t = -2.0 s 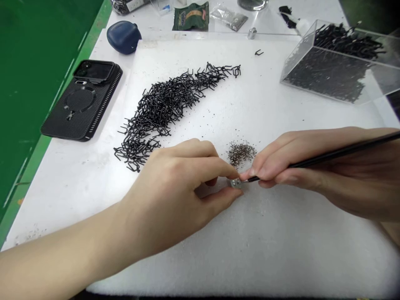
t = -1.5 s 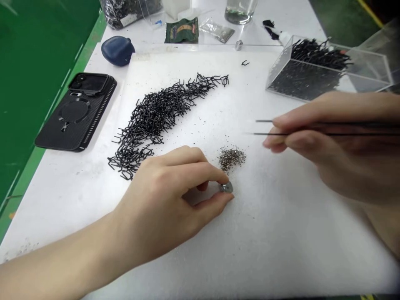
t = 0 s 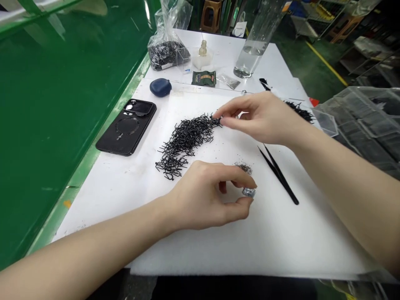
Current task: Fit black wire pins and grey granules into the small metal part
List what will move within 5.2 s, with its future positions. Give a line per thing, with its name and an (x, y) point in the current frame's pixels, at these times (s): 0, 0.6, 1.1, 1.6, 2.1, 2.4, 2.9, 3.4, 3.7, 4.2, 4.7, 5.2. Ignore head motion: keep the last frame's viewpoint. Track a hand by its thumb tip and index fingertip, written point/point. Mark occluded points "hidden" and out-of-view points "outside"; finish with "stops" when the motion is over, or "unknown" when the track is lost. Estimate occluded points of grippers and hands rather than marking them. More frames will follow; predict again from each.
small silver metal part: (249, 193) (240, 167) (243, 167) (245, 167) (245, 167) (245, 167) (246, 171) (245, 172) (244, 169) (246, 190) (242, 192) (242, 192)
black forked wire pin: (218, 119) (274, 148) (265, 161) (261, 165) (259, 167) (260, 168) (260, 173) (259, 173) (262, 170) (280, 143) (281, 146) (277, 150)
left hand: (245, 199)/(255, 194) (246, 175)/(253, 160) (247, 177)/(251, 160) (248, 179)/(252, 160) (254, 176)/(251, 159) (254, 178)/(249, 161) (253, 183)/(248, 166) (253, 181)/(249, 165) (254, 179)/(249, 163) (259, 197)/(268, 197) (249, 200)/(261, 193) (245, 199)/(296, 154)
right hand: (223, 122)/(217, 120) (270, 151)/(287, 145) (266, 168)/(274, 166) (259, 172)/(281, 172) (260, 173)/(289, 170) (260, 173)/(287, 173) (258, 178)/(282, 182) (256, 178)/(278, 181) (259, 173)/(282, 171) (279, 146)/(315, 140) (277, 149)/(310, 147) (275, 152)/(307, 149)

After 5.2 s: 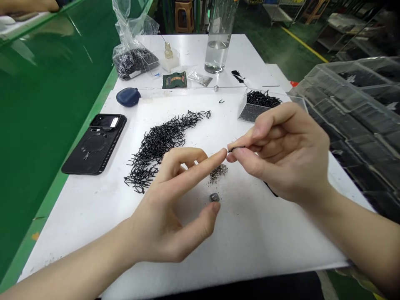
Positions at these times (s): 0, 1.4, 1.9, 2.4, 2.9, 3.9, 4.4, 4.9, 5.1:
small silver metal part: (214, 197) (214, 197) (215, 195) (212, 184) (215, 192) stops
black tweezers: (268, 186) (268, 186) (268, 186) (300, 163) (276, 151) (261, 153) stops
black forked wire pin: (234, 149) (290, 81) hidden hidden hidden hidden hidden hidden hidden
left hand: (212, 206)/(242, 154) (206, 194)/(235, 185) (212, 197)/(225, 186) (208, 189)/(212, 181) (212, 193)/(215, 190) stops
right hand: (235, 151)/(258, 145) (289, 82)/(294, 80) (274, 121)/(271, 119) (262, 141)/(246, 141) (238, 166)/(229, 167) (234, 171)/(226, 170) (237, 171)/(229, 169) stops

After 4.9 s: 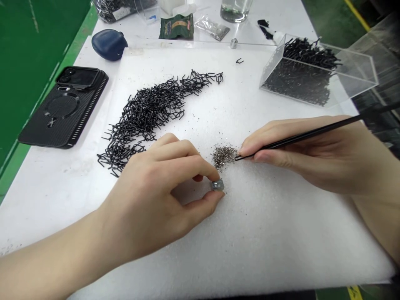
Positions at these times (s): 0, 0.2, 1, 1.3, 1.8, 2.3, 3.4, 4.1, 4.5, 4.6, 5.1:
small silver metal part: (217, 185) (217, 185) (219, 184) (219, 184) (219, 183) (219, 184) (216, 173) (218, 180) (217, 180) (218, 180) (215, 177)
black tweezers: (316, 133) (316, 133) (299, 159) (301, 159) (300, 151) (290, 152) (301, 152) (305, 147) (300, 152) (299, 151) (308, 145)
left hand: (212, 185)/(215, 185) (214, 184)/(217, 184) (215, 185)/(217, 183) (217, 185)/(218, 182) (215, 184)/(218, 183) (217, 188)/(218, 184) (214, 177)/(215, 174) (212, 185)/(219, 182) (213, 186)/(218, 182) (212, 186)/(218, 182) (210, 178)/(213, 177)
right hand: (249, 158)/(241, 158) (249, 157)/(242, 156) (246, 183)/(234, 184) (244, 182)/(232, 185) (242, 180)/(232, 180) (242, 181)/(233, 180) (249, 184)/(236, 185) (247, 176)/(239, 177) (244, 179)/(235, 179) (244, 177)/(235, 178) (251, 177)/(244, 179)

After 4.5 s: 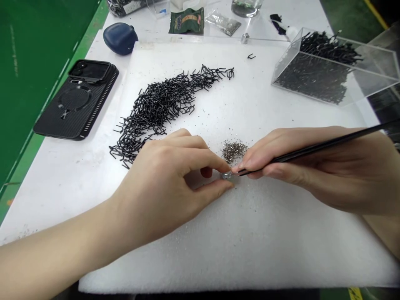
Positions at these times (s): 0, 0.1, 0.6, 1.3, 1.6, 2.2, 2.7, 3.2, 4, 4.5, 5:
black tweezers: (319, 147) (318, 146) (329, 139) (324, 156) (338, 136) (323, 147) (317, 146) (315, 149) (315, 150) (314, 152) (329, 136)
left hand: (222, 180)/(227, 177) (221, 181)/(227, 177) (220, 173)/(223, 171) (216, 180)/(238, 169) (224, 181)/(234, 177) (224, 185)/(232, 180) (225, 184)/(233, 181) (227, 184)/(233, 182) (226, 184)/(232, 182) (226, 184)/(232, 184) (221, 182)/(232, 181)
right hand: (257, 174)/(248, 173) (256, 172)/(248, 172) (264, 172)/(257, 173) (264, 190)/(253, 192) (267, 172)/(258, 175) (261, 179)/(249, 180) (257, 176)/(249, 177) (257, 178)/(249, 178) (258, 178)/(249, 177) (258, 180)/(248, 178) (262, 171)/(254, 173)

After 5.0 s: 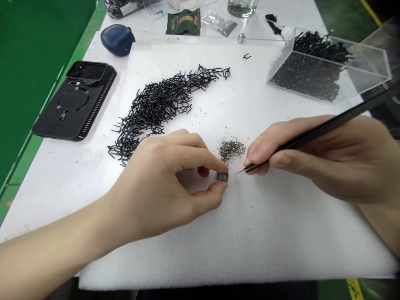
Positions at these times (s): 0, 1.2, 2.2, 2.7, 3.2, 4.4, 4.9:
black tweezers: (319, 132) (311, 145) (305, 145) (305, 145) (306, 145) (316, 153) (291, 158)
left hand: (218, 179)/(228, 178) (219, 177)/(226, 180) (219, 175)/(226, 177) (221, 178)/(228, 177) (221, 178)/(228, 178) (217, 183)/(230, 182) (220, 189)/(229, 185)
right hand: (257, 167)/(249, 169) (252, 174)/(241, 174) (252, 175)/(244, 172) (251, 171)/(240, 171) (249, 170)/(240, 172) (289, 131)/(275, 133) (251, 120)/(236, 121)

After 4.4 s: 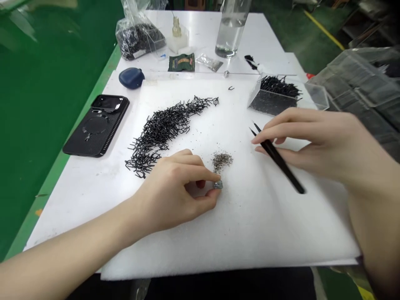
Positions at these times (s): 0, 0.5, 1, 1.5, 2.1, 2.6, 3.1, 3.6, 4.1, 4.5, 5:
small silver metal part: (217, 185) (217, 187) (218, 189) (219, 186) (212, 164) (215, 161) (214, 163) (215, 163) (216, 168) (215, 166) (214, 165)
black tweezers: (279, 161) (264, 165) stops
black forked wire pin: hidden hidden hidden (205, 114) (241, 139) (230, 159) (232, 163) (229, 165) (227, 171) stops
left hand: (213, 187)/(222, 185) (215, 192)/(222, 188) (220, 194)/(223, 190) (219, 193)/(225, 187) (219, 175)/(227, 160) (224, 172)/(221, 154) (222, 174)/(218, 155) (221, 175)/(218, 156) (220, 180)/(215, 163) (225, 178)/(216, 162) (224, 179)/(216, 160)
right hand: (263, 146)/(253, 147) (231, 140)/(223, 140) (185, 133)/(189, 132) (205, 122)/(209, 122) (240, 144)/(245, 138) (237, 162)/(234, 155) (233, 161)/(231, 155) (236, 159)/(234, 171) (234, 171)/(232, 175) (231, 172)/(228, 173) (230, 172)/(230, 169)

